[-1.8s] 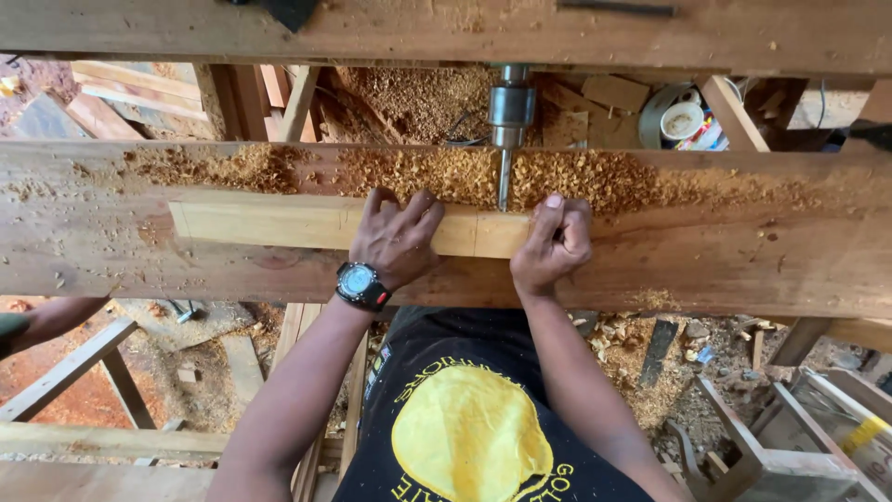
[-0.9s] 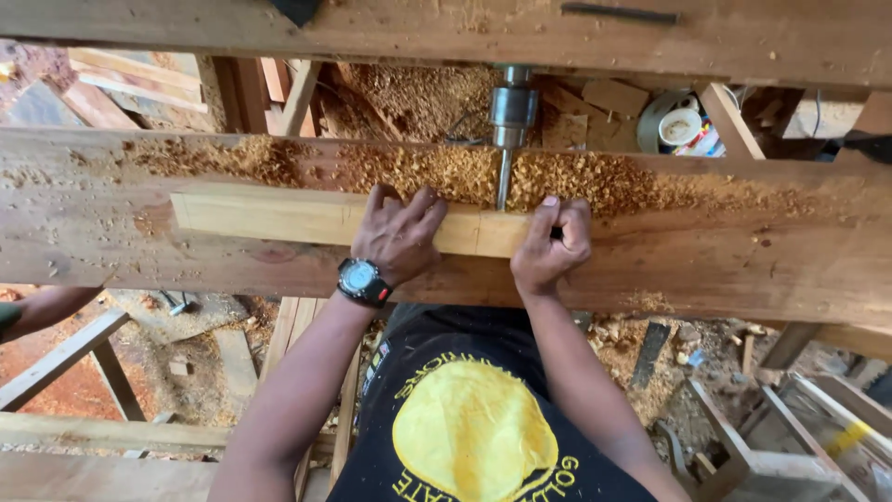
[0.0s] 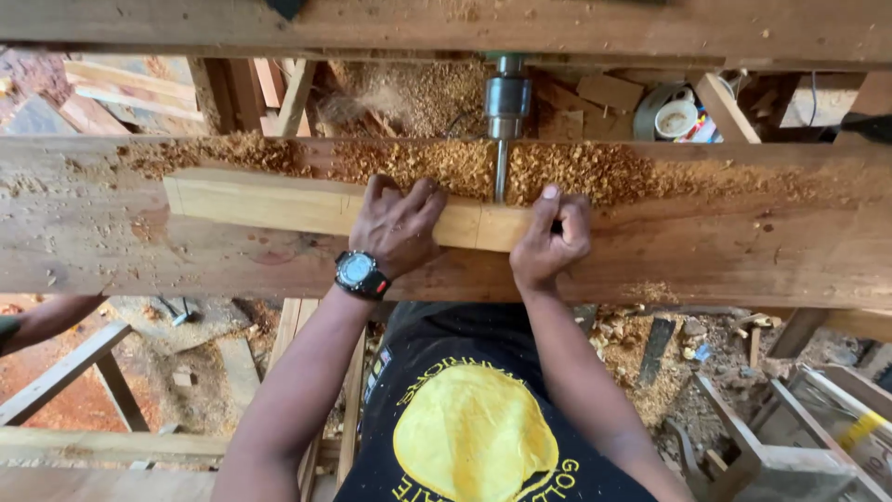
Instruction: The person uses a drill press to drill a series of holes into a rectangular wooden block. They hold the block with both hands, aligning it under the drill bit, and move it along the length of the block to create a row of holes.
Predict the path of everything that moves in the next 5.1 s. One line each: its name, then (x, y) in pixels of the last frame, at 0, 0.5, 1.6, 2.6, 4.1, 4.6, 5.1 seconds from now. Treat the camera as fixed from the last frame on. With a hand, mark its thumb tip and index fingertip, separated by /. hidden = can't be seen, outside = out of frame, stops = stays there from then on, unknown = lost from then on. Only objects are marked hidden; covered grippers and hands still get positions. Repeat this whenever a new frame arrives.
light rectangular wooden block: (348, 209) (359, 239) (361, 234) (362, 234) (367, 223) (361, 223) (360, 224)
left hand: (424, 223)/(441, 203) (436, 249)/(441, 222) (444, 240)/(445, 213) (433, 247)/(448, 221) (446, 233)/(455, 210) (439, 232)/(450, 207) (433, 234)/(446, 213)
right hand: (552, 188)/(539, 222) (552, 201)/(536, 221) (558, 192)/(545, 224) (562, 206)/(552, 237) (573, 191)/(566, 223) (570, 190)/(561, 222) (568, 191)/(558, 224)

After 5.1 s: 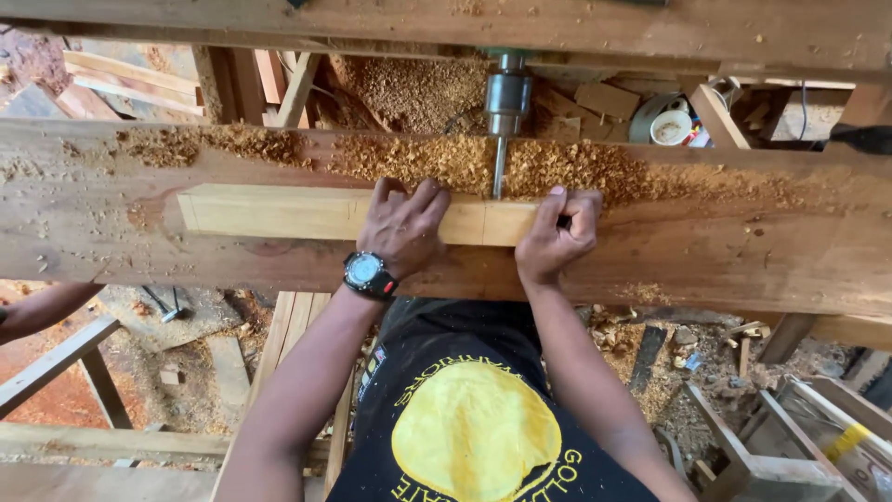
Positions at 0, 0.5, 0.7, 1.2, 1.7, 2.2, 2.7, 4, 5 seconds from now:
light rectangular wooden block: (357, 213) (354, 218) (351, 217) (347, 211) (342, 222) (336, 212) (341, 212) (353, 216) (334, 214)
left hand: (429, 226)/(443, 205) (428, 233)/(434, 210) (426, 229)/(434, 206) (423, 228)/(434, 201) (416, 240)/(425, 221) (405, 223)/(421, 201) (408, 228)/(422, 203) (414, 232)/(431, 204) (415, 235)/(412, 205)
right hand: (563, 186)/(553, 219) (556, 188)/(546, 221) (553, 186)/(544, 219) (552, 189)/(540, 223) (545, 209)/(529, 231) (550, 194)/(531, 209) (549, 190)/(533, 208) (556, 185)/(540, 205) (542, 189)/(526, 201)

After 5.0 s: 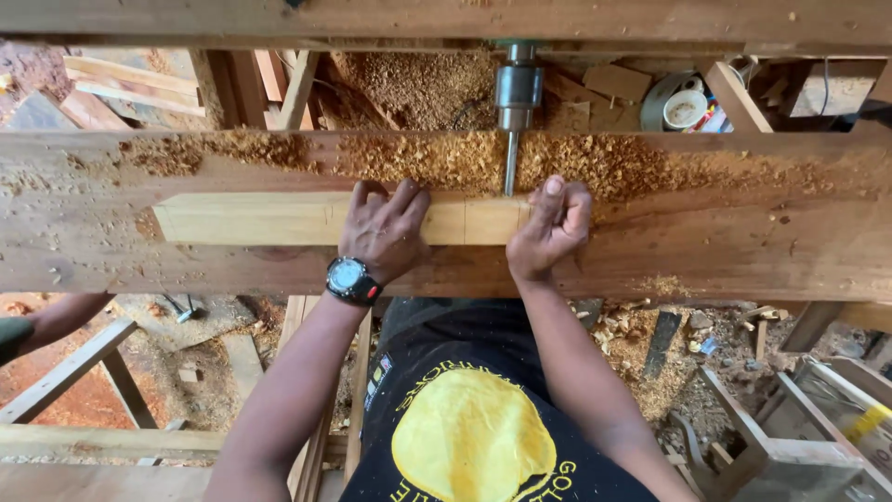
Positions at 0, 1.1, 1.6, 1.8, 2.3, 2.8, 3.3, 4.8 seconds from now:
left hand: (425, 236)/(420, 206) (416, 240)/(418, 217) (411, 231)/(418, 203) (419, 230)/(432, 204) (425, 231)/(434, 201) (431, 230)/(442, 202) (422, 231)/(439, 207) (419, 222)/(434, 201)
right hand: (556, 186)/(539, 199) (552, 199)/(536, 219) (551, 184)/(535, 204) (561, 181)/(545, 202) (560, 180)/(545, 203) (572, 187)/(556, 206) (570, 187)/(555, 208) (566, 182)/(548, 203)

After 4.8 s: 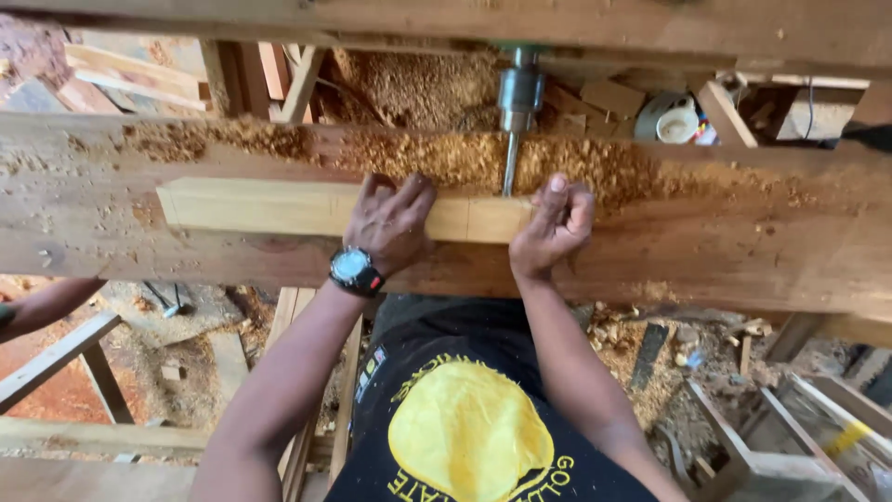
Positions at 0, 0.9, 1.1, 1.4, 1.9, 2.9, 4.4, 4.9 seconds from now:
light rectangular wooden block: (344, 209) (353, 208) (355, 244) (359, 279) (361, 275) (352, 211) (333, 209) (373, 213)
left hand: (415, 218)/(431, 197) (428, 227)/(437, 196) (420, 267)/(443, 232) (448, 302)/(449, 260) (444, 298)/(450, 261) (418, 226)/(436, 200) (404, 230)/(419, 205) (441, 231)/(458, 204)
right hand: (560, 183)/(542, 203) (562, 187)/(546, 210) (554, 242)/(543, 258) (530, 299)/(531, 281) (542, 285)/(541, 279) (549, 182)/(539, 207) (540, 176)/(525, 205) (579, 171)/(563, 200)

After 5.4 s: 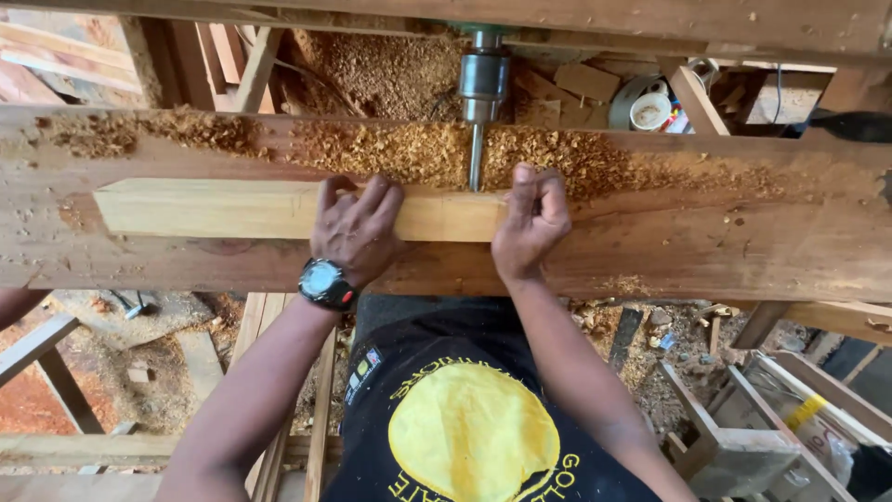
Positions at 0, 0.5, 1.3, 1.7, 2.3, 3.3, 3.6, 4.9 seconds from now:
light rectangular wooden block: (301, 211) (292, 208) (325, 210) (290, 206) (301, 210) (325, 206) (339, 209) (338, 212)
left hand: (384, 222)/(398, 198) (378, 229)/(388, 198) (403, 224)/(421, 201) (387, 217)/(386, 190) (391, 231)/(391, 196) (401, 225)/(412, 191) (419, 228)/(428, 195) (416, 229)/(427, 193)
right hand: (526, 166)/(511, 194) (517, 167)/(505, 186) (562, 181)/(539, 191) (519, 171)/(500, 192) (528, 174)/(507, 201) (545, 179)/(526, 199) (570, 178)/(548, 197) (575, 188)/(544, 198)

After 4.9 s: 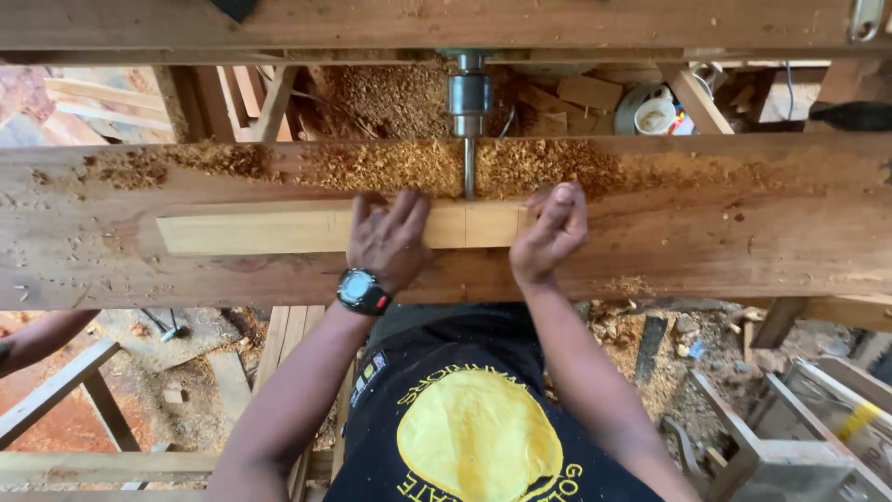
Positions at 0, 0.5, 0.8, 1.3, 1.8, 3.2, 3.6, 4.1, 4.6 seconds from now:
light rectangular wooden block: (344, 226) (306, 225) (346, 226) (302, 227) (341, 224) (312, 407) (350, 326) (567, 359) (628, 294)
left hand: (420, 241)/(428, 206) (398, 241)/(395, 209) (424, 239)/(431, 207) (383, 241)/(389, 211) (416, 240)/(423, 210) (316, 339)/(322, 367) (284, 362)/(387, 298) (413, 319)/(430, 304) (433, 312)/(432, 301)
right hand: (564, 192)/(537, 204) (528, 192)/(502, 218) (567, 187)/(540, 199) (525, 190)/(496, 199) (562, 206)/(534, 210) (533, 369)/(530, 373) (434, 424)/(441, 347) (596, 373)/(628, 354) (621, 366)/(665, 360)

